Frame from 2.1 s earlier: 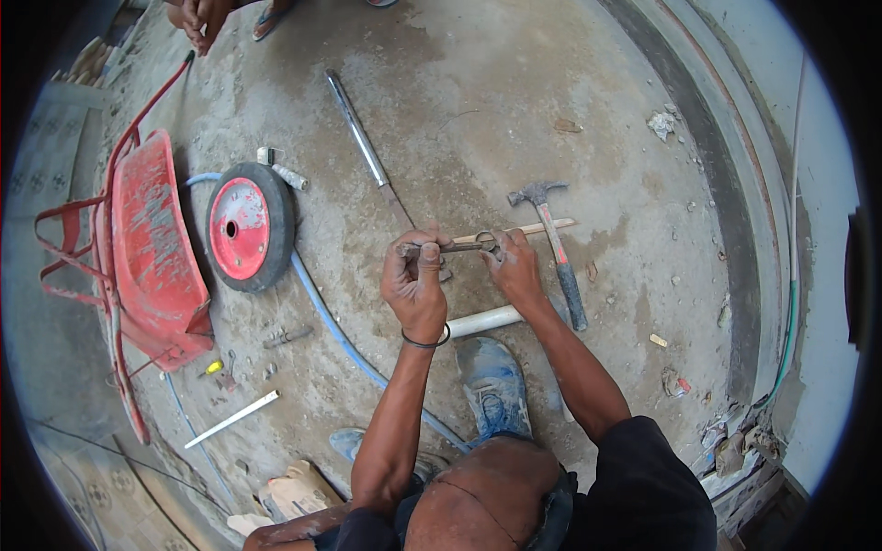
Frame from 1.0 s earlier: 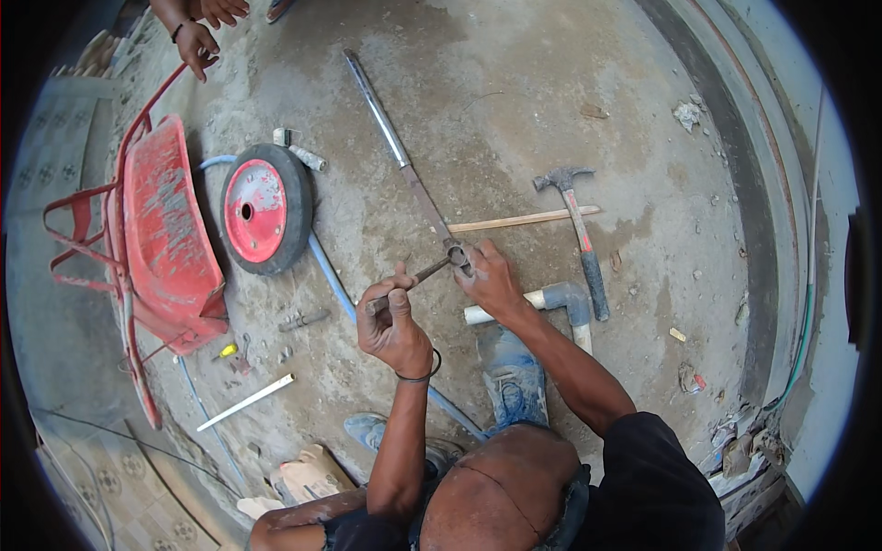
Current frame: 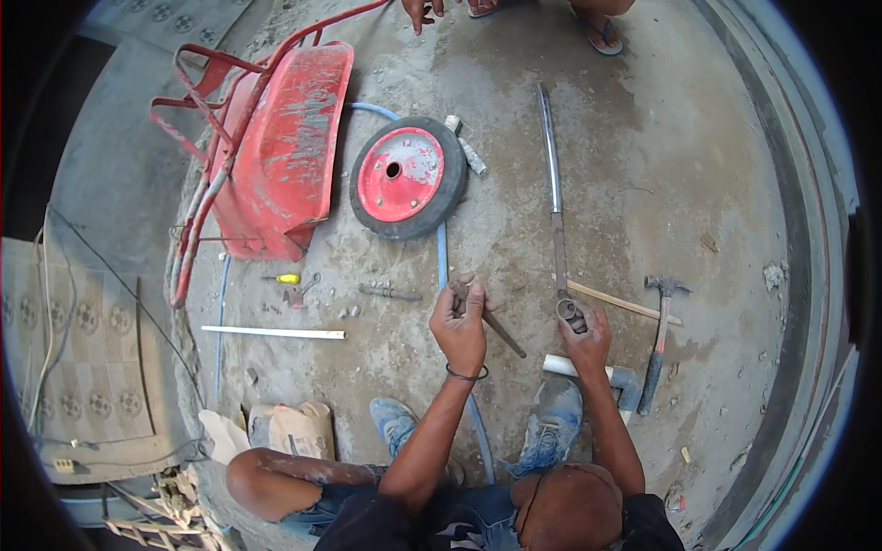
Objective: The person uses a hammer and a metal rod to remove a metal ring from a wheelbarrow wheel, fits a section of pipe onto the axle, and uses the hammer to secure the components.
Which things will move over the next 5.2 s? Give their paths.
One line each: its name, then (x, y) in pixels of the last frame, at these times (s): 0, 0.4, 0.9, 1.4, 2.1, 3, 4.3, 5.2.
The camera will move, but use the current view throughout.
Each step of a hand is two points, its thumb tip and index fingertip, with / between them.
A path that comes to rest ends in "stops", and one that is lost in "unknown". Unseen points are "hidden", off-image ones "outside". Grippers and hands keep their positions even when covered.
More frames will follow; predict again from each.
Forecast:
wheelbarrow wheel with red hub: (408, 178) (408, 178) (408, 178) (404, 176) (390, 193) (368, 254) (394, 267) (393, 291)
thin dark metal rod: (491, 321) (415, 354) (389, 348) stops
large metal bearing ring: (568, 310) (570, 314) (553, 325) (557, 317) (557, 328) (471, 228) (480, 192) (395, 262)
left hand: (478, 287)/(478, 284) (440, 301)/(430, 303) (465, 305)/(473, 306) (445, 238)/(424, 214) (388, 211)/(371, 199) (329, 240)/(335, 244) (338, 312)/(355, 265) (357, 348)/(381, 311)
right hand: (562, 322)/(575, 302) (563, 328)/(578, 307) (545, 340)/(560, 321) (547, 332)/(563, 310) (542, 341)/(566, 319) (466, 269)/(469, 243) (487, 201)/(488, 180) (402, 264)/(402, 257)

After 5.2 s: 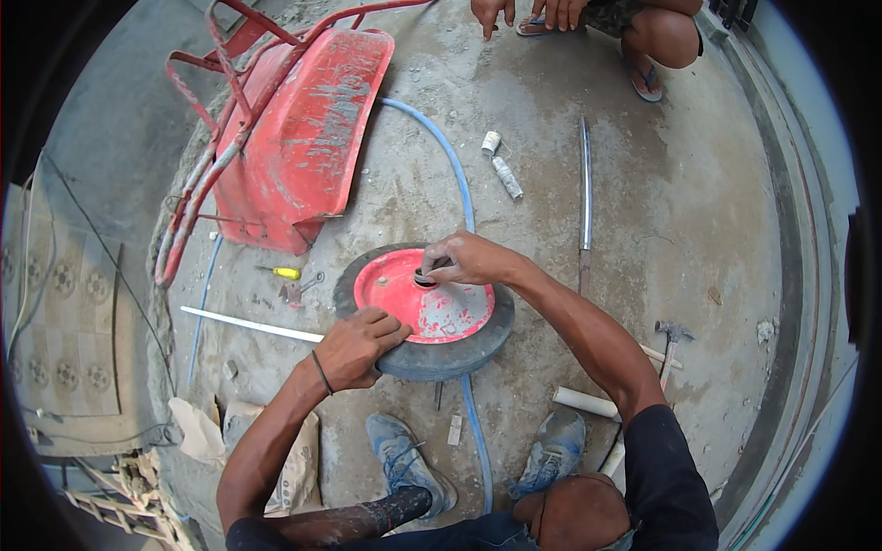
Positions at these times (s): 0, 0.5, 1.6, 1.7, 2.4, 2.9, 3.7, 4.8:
wheelbarrow wheel with red hub: (425, 310) (428, 310) (430, 305) (430, 303) (404, 248) (402, 249) (409, 248) (398, 250)
large metal bearing ring: (425, 277) (434, 281) (436, 273) (436, 269) (426, 224) (432, 244) (437, 254) (538, 308)
left hand: (372, 364)/(406, 328) (381, 367)/(420, 335) (384, 360)/(423, 327) (385, 358)/(424, 325) (337, 234)/(327, 203) (367, 239)/(335, 195) (377, 250)/(348, 195) (344, 263)/(327, 209)
right hand: (431, 280)/(431, 273) (445, 291)/(431, 274) (447, 283)/(431, 271) (448, 281)/(431, 269) (430, 234)/(430, 212) (435, 259)/(433, 237) (433, 269)/(442, 240) (530, 315)/(545, 295)

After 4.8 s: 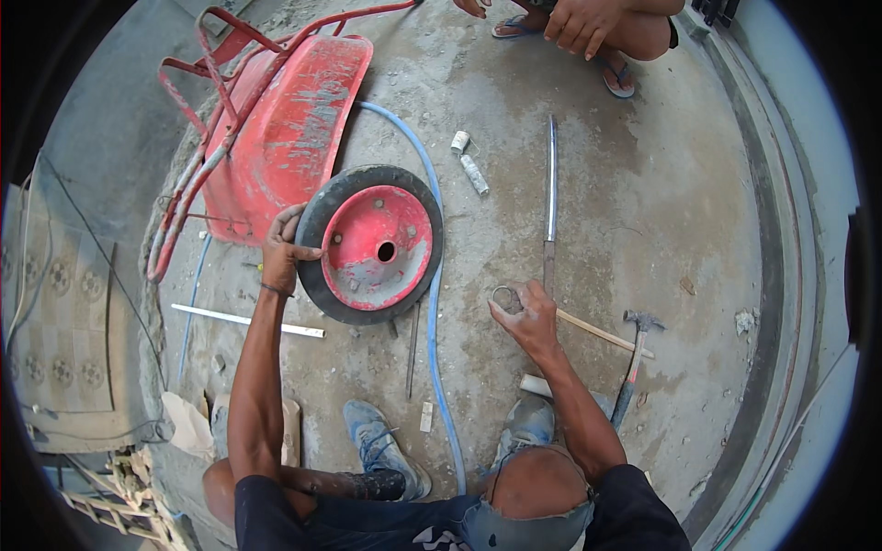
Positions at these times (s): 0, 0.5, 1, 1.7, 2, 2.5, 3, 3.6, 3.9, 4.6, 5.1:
wheelbarrow wheel with red hub: (369, 244) (372, 248) (391, 317) (420, 334) (422, 335) (421, 335) (421, 335) (407, 328) (405, 329) (426, 335) (404, 324)
large metal bearing ring: (502, 298) (487, 267) (455, 249) (460, 292) (466, 294) (463, 296) (454, 313) (449, 315) (427, 318) (343, 324) (304, 348)
left hand: (318, 255)/(303, 206) (326, 286)/(323, 224) (360, 376)/(371, 373) (403, 425)/(426, 422) (403, 423)/(426, 420) (402, 421)/(426, 419) (394, 415)/(416, 407) (408, 359)/(412, 333) (424, 339)/(425, 321) (338, 328)/(350, 324) (296, 352)/(307, 343)
right hand: (494, 304)/(509, 284) (483, 285)/(498, 264) (447, 257)/(468, 242) (458, 309)/(467, 283) (462, 307)/(477, 284) (461, 309)/(473, 286) (451, 323)/(461, 302) (449, 328)/(460, 304) (434, 330)/(442, 307) (433, 411)/(415, 393) (447, 397)/(413, 369)

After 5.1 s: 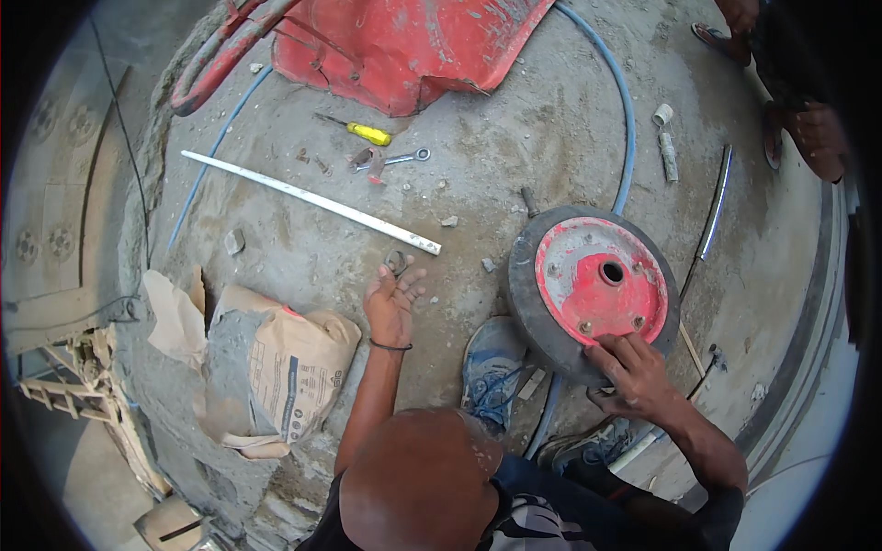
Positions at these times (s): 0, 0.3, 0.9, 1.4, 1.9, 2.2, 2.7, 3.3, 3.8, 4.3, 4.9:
wheelbarrow wheel with red hub: (594, 293) (647, 190) (664, 193) (632, 226) (647, 233) stops
large metal bearing ring: (395, 262) (430, 263) (462, 285) (529, 283) (568, 284) (571, 278) (569, 290) (565, 281) (534, 263) (542, 247) (543, 253)
small metal bearing ring: hidden hidden hidden hidden hidden hidden hidden hidden hidden (517, 219) (534, 254)
left hand: (383, 264)/(398, 255) (413, 267)/(429, 263) (445, 283)/(457, 279) (513, 280)/(524, 283) (551, 281)/(563, 284) (558, 290)/(562, 284) (546, 285)/(541, 276) (507, 215)/(520, 212) (492, 205)/(506, 199) (512, 231)/(514, 212) (529, 268)/(534, 246)
right hand: (603, 386)/(593, 352) (701, 218)/(701, 156) (705, 157)/(716, 161) (688, 246)/(690, 258) (594, 305)/(600, 275) (573, 305)/(588, 269) (569, 309)/(583, 273) (564, 297)/(566, 270) (528, 273)/(544, 245) (535, 268)/(547, 236) (539, 272)/(551, 239)

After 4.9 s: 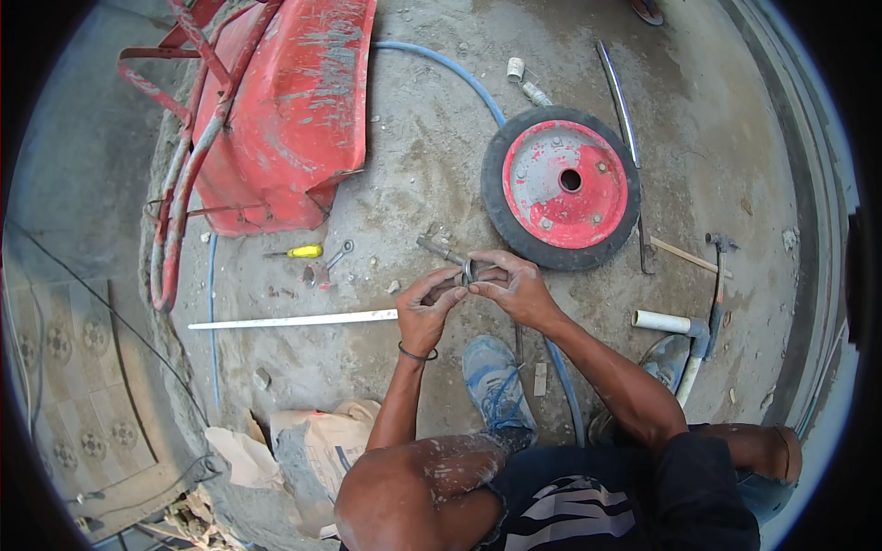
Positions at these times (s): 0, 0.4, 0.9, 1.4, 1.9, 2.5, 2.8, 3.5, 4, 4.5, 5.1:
large metal bearing ring: (469, 271) (470, 275) (460, 288) (457, 284) (461, 279) (460, 277) (463, 277) (466, 273) stops
left hand: (463, 291)/(457, 270) (451, 289)/(447, 271) (455, 298)/(464, 273) (447, 293)/(446, 278) (449, 283)/(439, 282) (453, 282)/(436, 261) (459, 282)/(442, 264) (460, 278)/(447, 265) (460, 284)/(453, 263) (456, 290)/(449, 270) (454, 285)/(453, 280)
right hand: (473, 289)/(471, 255) (472, 294)/(473, 261) (468, 308)/(464, 271) (465, 302)/(461, 276) (474, 287)/(467, 284) (468, 291)/(467, 283) (471, 291)/(473, 267) (475, 283)/(474, 266) (479, 285)/(478, 266) (477, 290)/(477, 276) (485, 283)/(481, 268)

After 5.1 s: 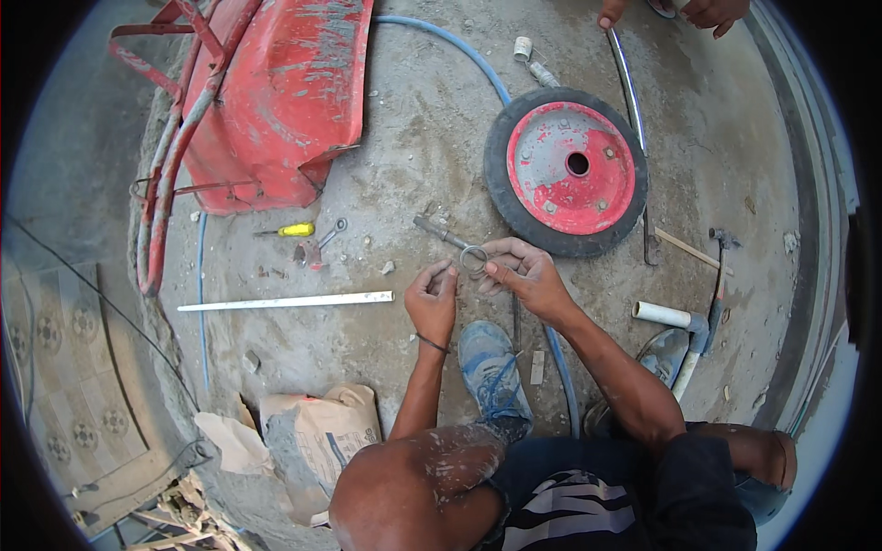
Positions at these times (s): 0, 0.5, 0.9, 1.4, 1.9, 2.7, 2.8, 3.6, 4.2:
large metal bearing ring: (473, 260) (483, 257) (485, 264) (478, 264) (478, 265) (475, 271) (476, 271) (476, 269) (507, 264)
small metal bearing ring: (451, 269) (477, 261) (480, 268) (473, 267) (473, 268) (471, 273) (471, 273) (470, 271) (465, 284)
left hand: (454, 267)/(453, 262) (474, 269)/(472, 261) (479, 277)/(478, 272) (471, 272)/(477, 273) (473, 271)/(478, 272) (469, 275)/(475, 275) (470, 275)/(476, 274) (468, 273)/(477, 274) (461, 288)/(465, 290)

